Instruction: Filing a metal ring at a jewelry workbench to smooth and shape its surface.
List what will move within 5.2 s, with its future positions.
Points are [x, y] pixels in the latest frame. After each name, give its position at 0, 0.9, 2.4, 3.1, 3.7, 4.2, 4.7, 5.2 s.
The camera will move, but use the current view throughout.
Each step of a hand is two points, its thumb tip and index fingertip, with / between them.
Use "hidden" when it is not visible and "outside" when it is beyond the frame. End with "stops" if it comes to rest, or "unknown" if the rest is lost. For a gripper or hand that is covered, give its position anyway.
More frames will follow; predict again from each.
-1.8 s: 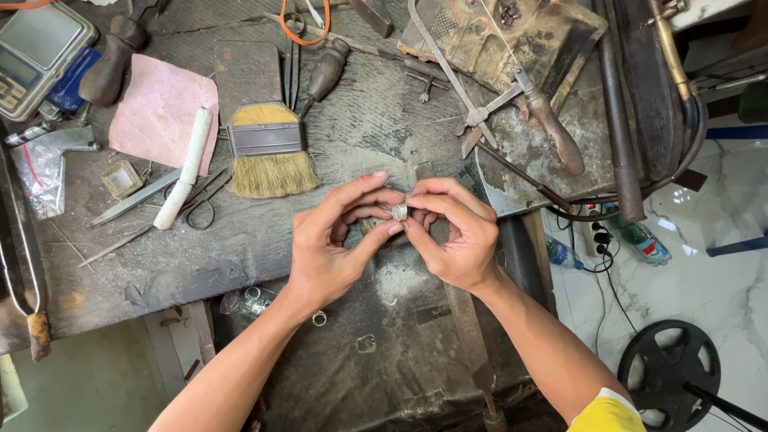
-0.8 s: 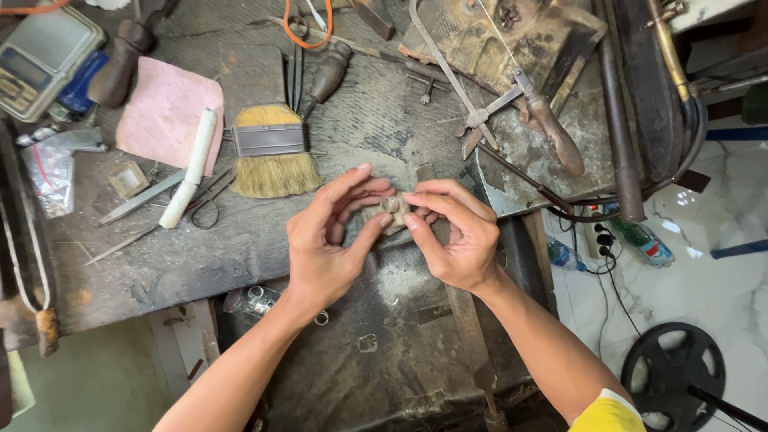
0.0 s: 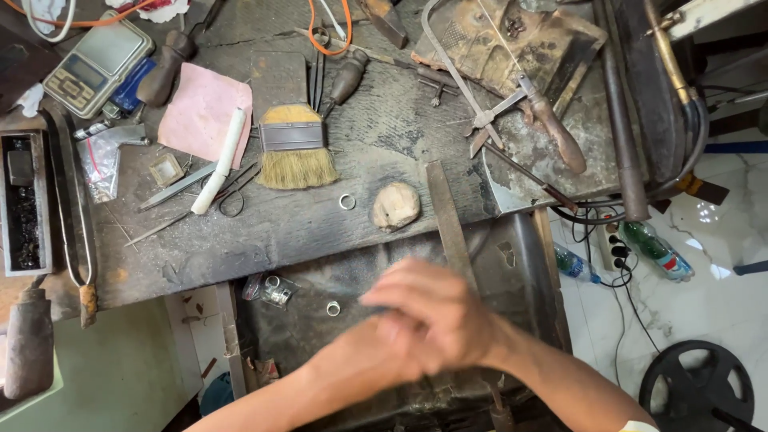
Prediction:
silver ring: [347, 202] [347, 202] [347, 202] [371, 202] [365, 202] [364, 201] [374, 218] [375, 224]
large flat metal file: [455, 246] [455, 246] [494, 311] [486, 296] [487, 312] stops
left hand: [415, 325]/[406, 341] [429, 353]/[451, 323] [350, 230]/[339, 197] [374, 217]/[373, 201] [372, 220]/[354, 172] [371, 219]/[365, 183] [385, 227]/[377, 225] [378, 228]/[375, 230]
right hand: [387, 320]/[369, 302] [489, 287]/[450, 262] [488, 323]/[499, 298] [478, 307]/[489, 278] [464, 292]/[464, 286] [443, 320]/[451, 289] [439, 198]/[437, 191] [308, 166]/[306, 128]

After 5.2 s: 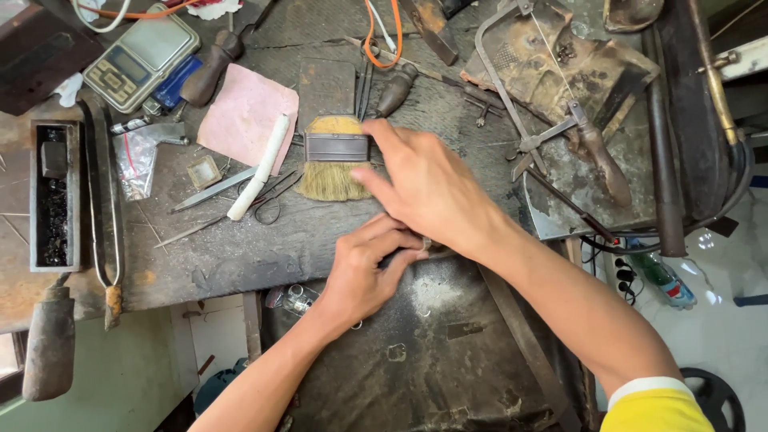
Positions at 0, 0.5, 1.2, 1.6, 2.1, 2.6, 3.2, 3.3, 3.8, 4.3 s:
silver ring: [426, 244] [422, 247] [426, 248] [424, 245] [463, 217] stops
wide paintbrush: [336, 155] [286, 179] [293, 184] stops
thin needle file: hidden hidden [350, 159] [527, 188] [509, 243] [505, 281] [485, 267] [482, 264] [479, 262] [476, 249]
left hand: [425, 247]/[422, 249] [421, 259]/[412, 258] [430, 253]/[430, 245] [427, 256]/[423, 245] [465, 230]/[463, 213] [461, 218]/[468, 212] [465, 224]/[470, 220] [465, 222]/[458, 185] [457, 221]/[437, 182] [456, 220]/[434, 182]
right hand: [364, 180]/[364, 140] [333, 178]/[305, 135] [385, 180]/[390, 170] [536, 168]/[554, 185] [515, 273]/[510, 244] [518, 323]/[519, 303] [505, 306]/[499, 286] [500, 298]/[496, 279] [491, 298]/[490, 279] [488, 288]/[484, 271]

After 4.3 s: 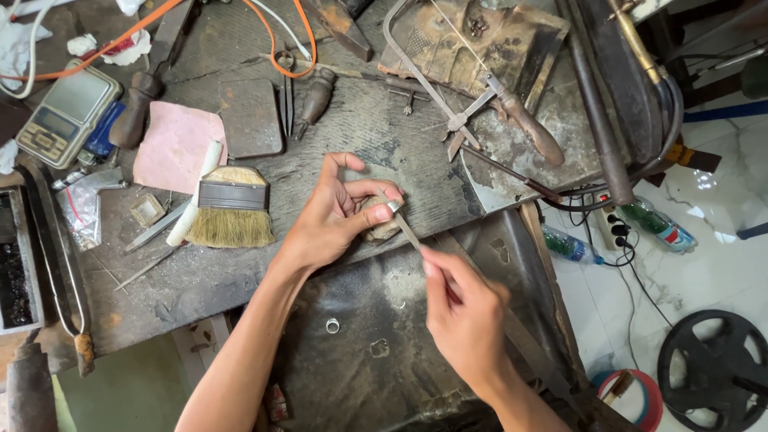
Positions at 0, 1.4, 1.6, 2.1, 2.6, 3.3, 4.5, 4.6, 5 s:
thin needle file: [409, 234] [400, 218] [406, 233] [414, 248] [421, 239] [410, 237] [404, 219] [398, 214] [387, 202]
left hand: [387, 210]/[361, 177] [387, 209]/[357, 182] [386, 210]/[356, 183] [385, 210]/[351, 185] [385, 204]/[363, 175] [393, 210]/[385, 213] [392, 211]/[389, 209] [390, 211]/[389, 208] [388, 210]/[365, 182]
right hand: [427, 270]/[421, 254] [418, 255]/[413, 240] [427, 267]/[415, 252] [432, 282]/[422, 264] [442, 272]/[437, 253] [425, 271]/[416, 252] [419, 240]/[405, 229] [414, 232]/[399, 221] [408, 241]/[402, 229]

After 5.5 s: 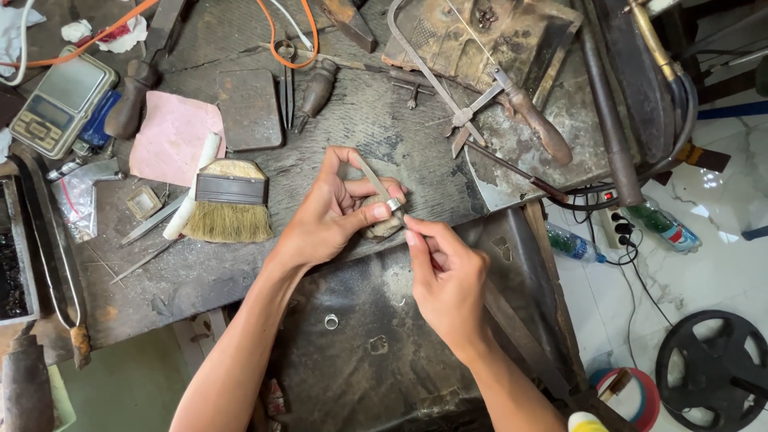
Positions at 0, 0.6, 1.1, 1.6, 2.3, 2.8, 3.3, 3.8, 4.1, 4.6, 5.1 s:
thin needle file: [386, 197] [408, 240] [418, 252] [422, 256] [383, 194] [387, 204] [400, 225] [409, 234] [385, 192] [387, 197] [390, 206]
right hand: [408, 238]/[403, 220] [429, 277]/[416, 259] [439, 292]/[427, 273] [441, 289]/[429, 271] [407, 230]/[394, 217] [412, 242]/[404, 229] [419, 256]/[411, 239] [429, 274]/[421, 251] [410, 224]/[396, 214] [409, 235]/[404, 217] [412, 247]/[406, 223]

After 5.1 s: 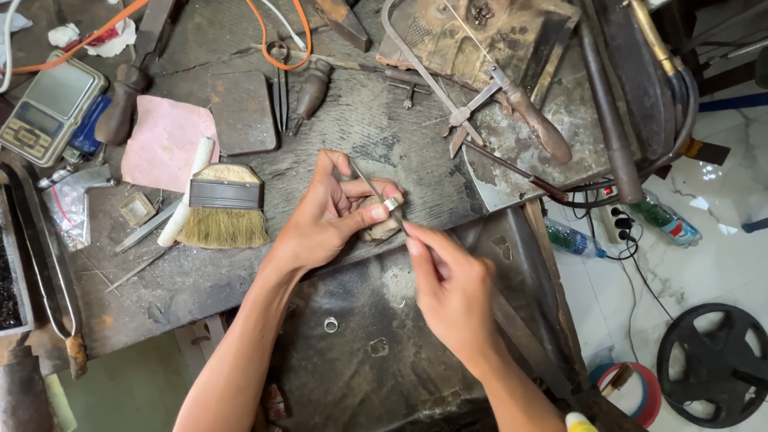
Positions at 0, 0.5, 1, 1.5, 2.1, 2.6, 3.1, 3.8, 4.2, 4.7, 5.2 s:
thin needle file: [388, 208] [397, 223] [405, 236] [413, 250] [402, 224] [397, 214] [386, 197] [414, 242] [396, 218] [401, 223] [446, 254]
left hand: [382, 209]/[346, 184] [381, 209]/[346, 184] [382, 209]/[345, 184] [380, 210]/[342, 186] [381, 211]/[344, 186] [383, 210]/[346, 186] [383, 211]/[348, 187] [383, 208]/[345, 186] [382, 209]/[345, 186] [382, 209]/[347, 183] [375, 193]/[389, 186]
right hand: [411, 249]/[405, 225] [420, 263]/[410, 237] [428, 278]/[417, 251] [436, 291]/[424, 269] [421, 263]/[414, 244] [419, 251]/[413, 229] [410, 244]/[407, 217] [433, 287]/[425, 260] [415, 258]/[406, 237] [418, 266]/[410, 244] [473, 288]/[460, 271]

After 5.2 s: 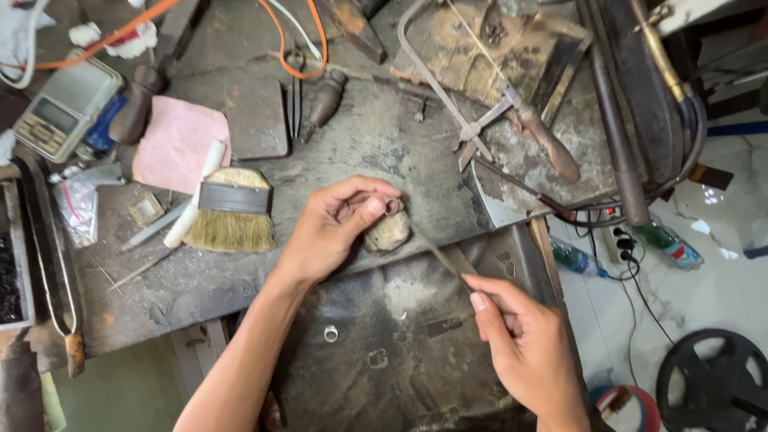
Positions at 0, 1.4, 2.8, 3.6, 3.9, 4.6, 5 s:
thin needle file: [451, 266] [439, 259] [447, 257] [442, 259] [444, 260] [438, 262] [423, 246]
left hand: [383, 202]/[397, 196] [378, 200]/[392, 203] [388, 206]/[402, 187] [394, 218]/[379, 212] [402, 217]/[392, 205] [401, 220]/[406, 210] [395, 215]/[397, 209]
right hand: [477, 302]/[464, 285] [477, 295]/[461, 275] [479, 290]/[467, 271] [475, 290]/[461, 275] [472, 292]/[459, 271] [460, 294]/[452, 278] [443, 282]/[436, 259]

